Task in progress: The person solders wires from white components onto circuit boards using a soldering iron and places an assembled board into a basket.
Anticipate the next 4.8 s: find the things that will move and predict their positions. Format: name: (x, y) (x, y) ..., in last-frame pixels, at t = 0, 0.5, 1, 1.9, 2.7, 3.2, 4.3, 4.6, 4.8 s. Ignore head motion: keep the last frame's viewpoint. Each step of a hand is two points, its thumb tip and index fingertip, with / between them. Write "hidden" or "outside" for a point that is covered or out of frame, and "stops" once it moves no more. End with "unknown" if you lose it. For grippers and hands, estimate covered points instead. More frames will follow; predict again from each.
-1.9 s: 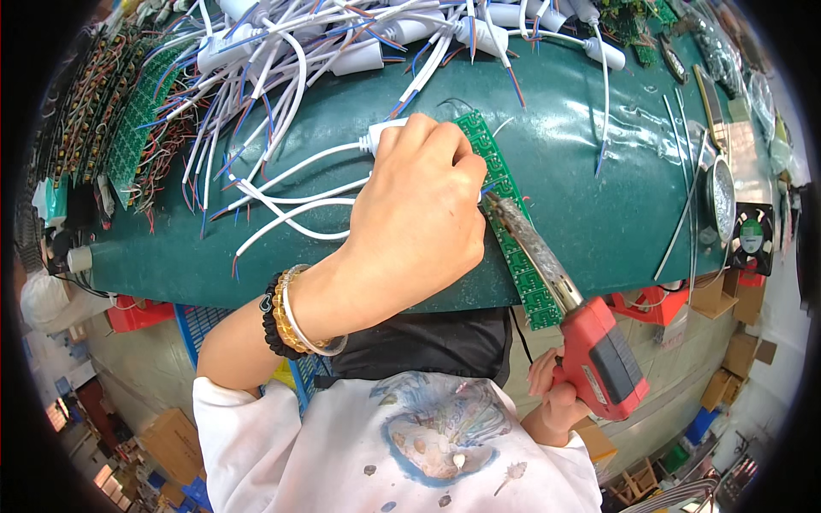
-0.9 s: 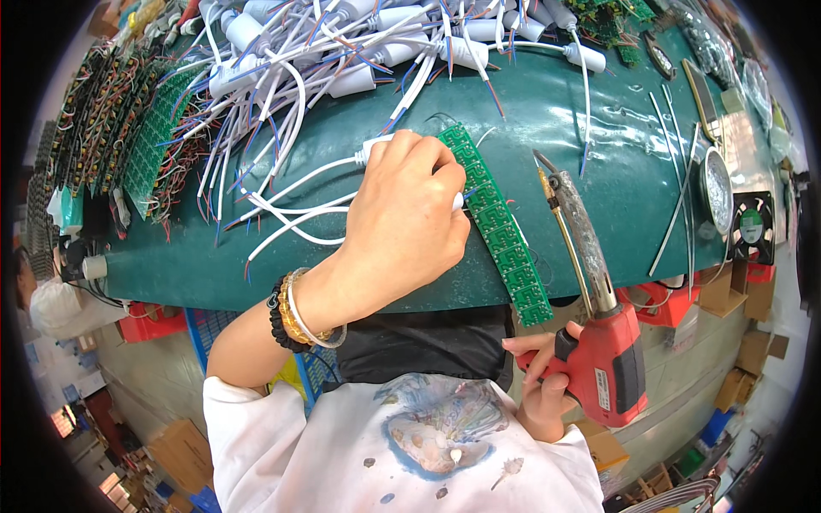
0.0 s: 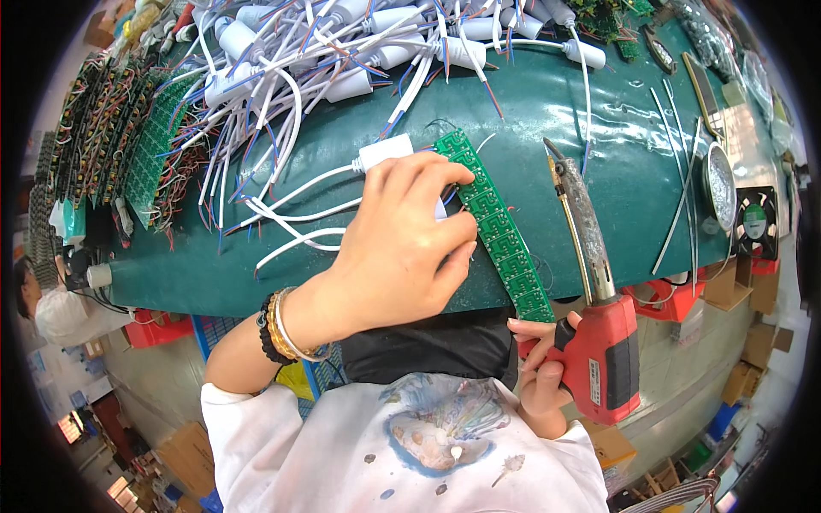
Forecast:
red soldering gun: (603, 318) (599, 325) (629, 330) (585, 323) (597, 333) (615, 323) (598, 266) stops
green circuit board strip: (498, 226) (496, 227) (496, 224) (495, 225) (494, 226) (491, 229) (502, 214) (501, 207) (499, 206)
white cylindrical component with cable: (440, 209) (341, 278) (346, 278) (349, 280) (344, 281) (315, 291) (447, 163) stops
left hand: (455, 248)/(458, 240) (457, 231)/(458, 226) (455, 219)/(457, 214) (450, 218)/(450, 213) (448, 219)/(448, 217) (449, 218)/(448, 213) (482, 77)/(452, 41) (470, 49)/(452, 15) (363, 32)/(390, 1)
right hand: (544, 367)/(569, 303) (549, 371)/(568, 303) (581, 405)/(591, 319) (560, 393)/(548, 376) (558, 421)/(567, 332) (538, 337)/(561, 313) (558, 291)/(573, 283) stops

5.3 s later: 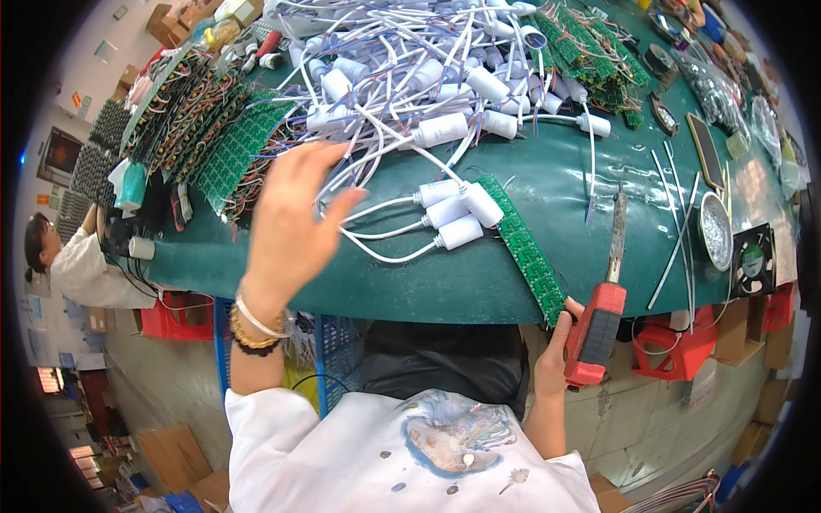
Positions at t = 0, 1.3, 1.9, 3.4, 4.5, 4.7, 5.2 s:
red soldering gun: (608, 298) (593, 298) (636, 346) (600, 352) (597, 361) stops
white cylindrical component with cable: (441, 130) (502, 340) (491, 253) (401, 278) (477, 246) (480, 247) (485, 248)
left hand: (349, 195)/(342, 155) (493, 356)/(509, 326) (484, 258)/(487, 243) (486, 254)/(486, 244) (485, 260)/(488, 248) stops
right hand: (562, 313)/(583, 306) (522, 340)/(546, 321) (581, 383)/(610, 333) (567, 410)/(576, 351) (573, 429)/(572, 373) (595, 399)/(571, 377) (562, 412)/(565, 369)

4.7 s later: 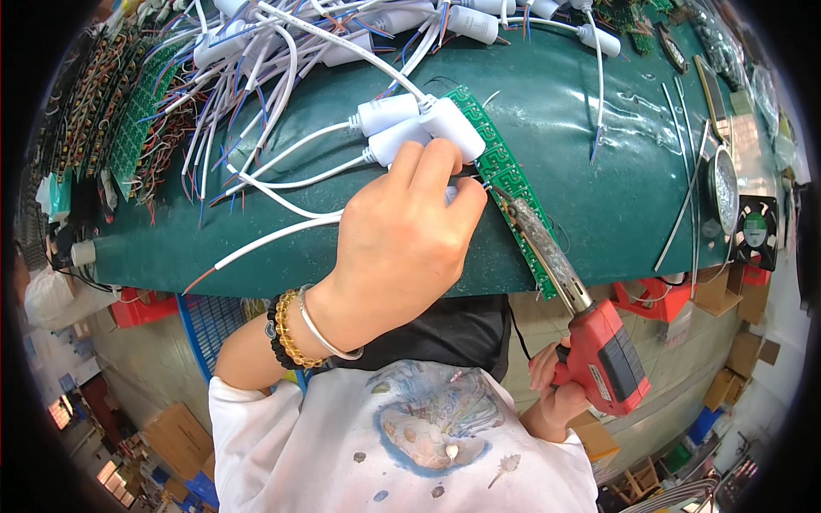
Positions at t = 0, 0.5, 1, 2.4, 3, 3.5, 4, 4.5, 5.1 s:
red soldering gun: (591, 323) (596, 332) (604, 332) (615, 325) (602, 293) (610, 291) (620, 288) (619, 288) (641, 350)
white cylindrical component with cable: hidden hidden hidden hidden (490, 356) (482, 349) (482, 333) (480, 325) (473, 234)
left hand: (460, 208)/(464, 195) (460, 212)/(463, 199) (462, 208)/(462, 200) (467, 9)/outside (503, 340)/(496, 337) (508, 350)/(503, 328) (505, 345)/(499, 308) (493, 322)/(488, 310) (469, 233)/(461, 225)
right hand: (589, 366)/(559, 333) (558, 397)/(558, 338) (576, 409)/(571, 325) (584, 396)/(585, 325) (522, 338)/(563, 293) (521, 330)/(573, 286) (527, 324)/(580, 285) (528, 321)/(577, 287) (597, 416)/(619, 334)

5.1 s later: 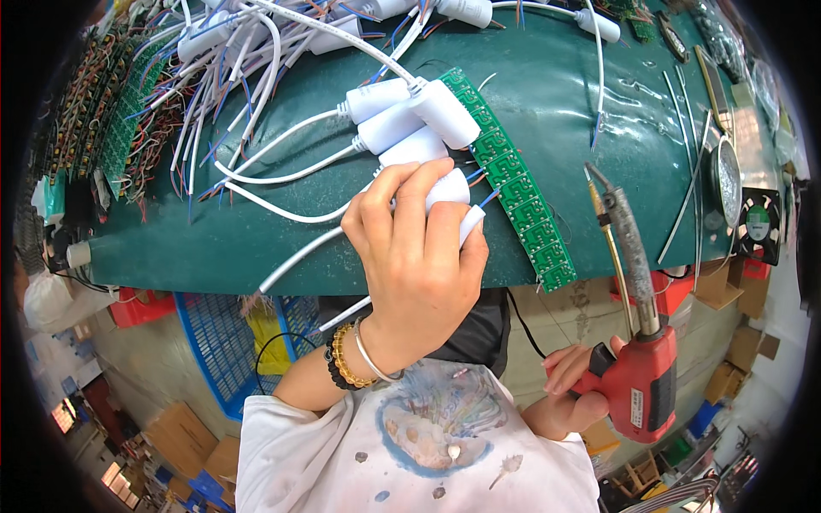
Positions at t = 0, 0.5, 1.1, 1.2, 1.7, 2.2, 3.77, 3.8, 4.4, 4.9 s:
red soldering gun: (645, 346) (604, 337) (617, 340) (619, 338) (619, 342) (600, 332) (616, 324) (617, 324) (628, 324) (633, 323)
white cylindrical component with cable: (468, 224) (469, 228) (471, 225) (472, 224) (478, 210) (482, 206) (457, 225) stops
left hand: (464, 224)/(456, 215) (463, 228)/(458, 220) (465, 226)/(459, 218) (464, 225)/(459, 217) (459, 220)/(457, 204) (457, 220)/(458, 196) (469, 214)/(485, 163) (460, 196)/(474, 141) outside (229, 197)/(214, 188)
right hand: (600, 415)/(622, 329) (567, 419)/(568, 347) (572, 418)/(579, 332) (572, 411)/(580, 328) (577, 417)/(585, 333) (568, 406)/(569, 340) (586, 398)/(588, 323) (587, 396)/(588, 322) (597, 392)/(598, 323) (602, 389)/(603, 321)

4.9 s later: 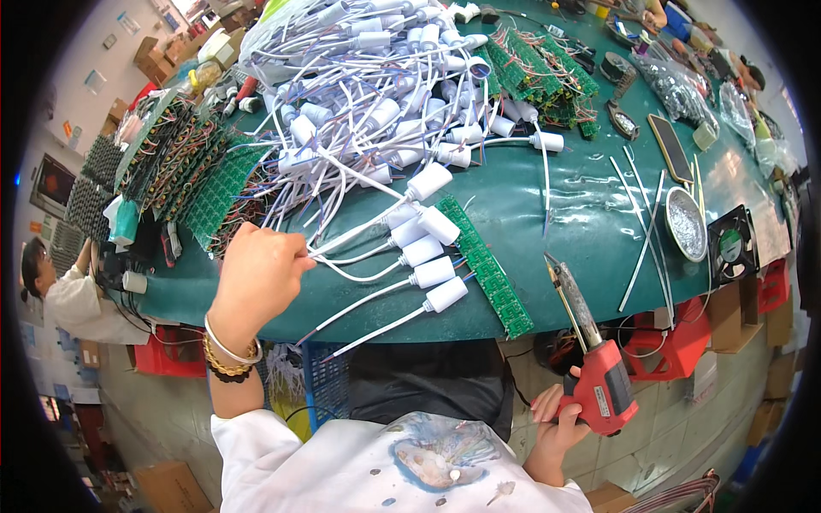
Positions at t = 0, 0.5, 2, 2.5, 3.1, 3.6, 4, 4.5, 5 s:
red soldering gun: (598, 357) (596, 352) (554, 313) (543, 313) (550, 304) (547, 284) (580, 324) (566, 331) (576, 334)
white cylindrical component with cable: (428, 181) (452, 171) (481, 372) (476, 375) (478, 365) (474, 359) (486, 391) (486, 389) (482, 386)
left hand: (310, 266)/(300, 258) (455, 201)/(453, 180) (493, 379)/(485, 364) (483, 381)/(479, 368) (481, 375)/(477, 358) (469, 373)/(463, 353) (484, 402)/(481, 387) (495, 396)/(488, 380) (491, 392)/(486, 376)
right hand: (577, 410)/(576, 364) (572, 400)/(576, 361) (510, 363)/(517, 362) (503, 363)/(509, 365) (505, 353)/(519, 346) (513, 343)/(530, 333) (531, 372)/(559, 350) (522, 378)/(554, 351) (530, 372)/(564, 347)

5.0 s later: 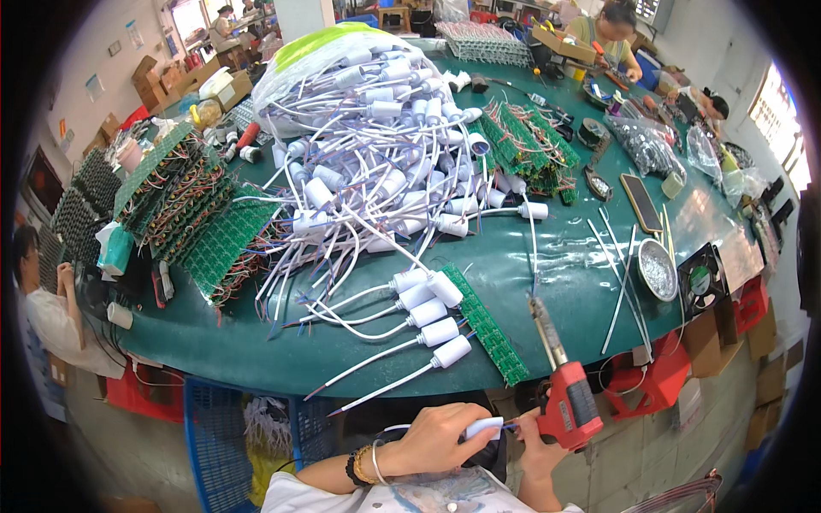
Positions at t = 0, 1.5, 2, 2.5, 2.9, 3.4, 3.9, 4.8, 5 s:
red soldering gun: (564, 377) (569, 429) (572, 426) (569, 423) (568, 429) (574, 420) (576, 409) (580, 399) (584, 401)
white cylindrical component with cable: (484, 430) (468, 362) (471, 359) (472, 358) (475, 354) (472, 354) (461, 359) stops
left hand: (495, 433)/(489, 419) (462, 361)/(456, 354) (462, 361)/(457, 354) (462, 362)/(458, 353) (463, 362)/(459, 351) (465, 360)/(459, 349) (462, 359)/(457, 348) (377, 198)/(356, 187) (366, 184)/(357, 184)
right hand: (525, 415)/(554, 389) (549, 481)/(544, 452) (558, 483)/(551, 426) (555, 480)/(546, 427) (555, 478)/(549, 442) (556, 466)/(552, 422) (563, 455)/(550, 409) (573, 446)/(561, 406) (571, 447)/(560, 410)

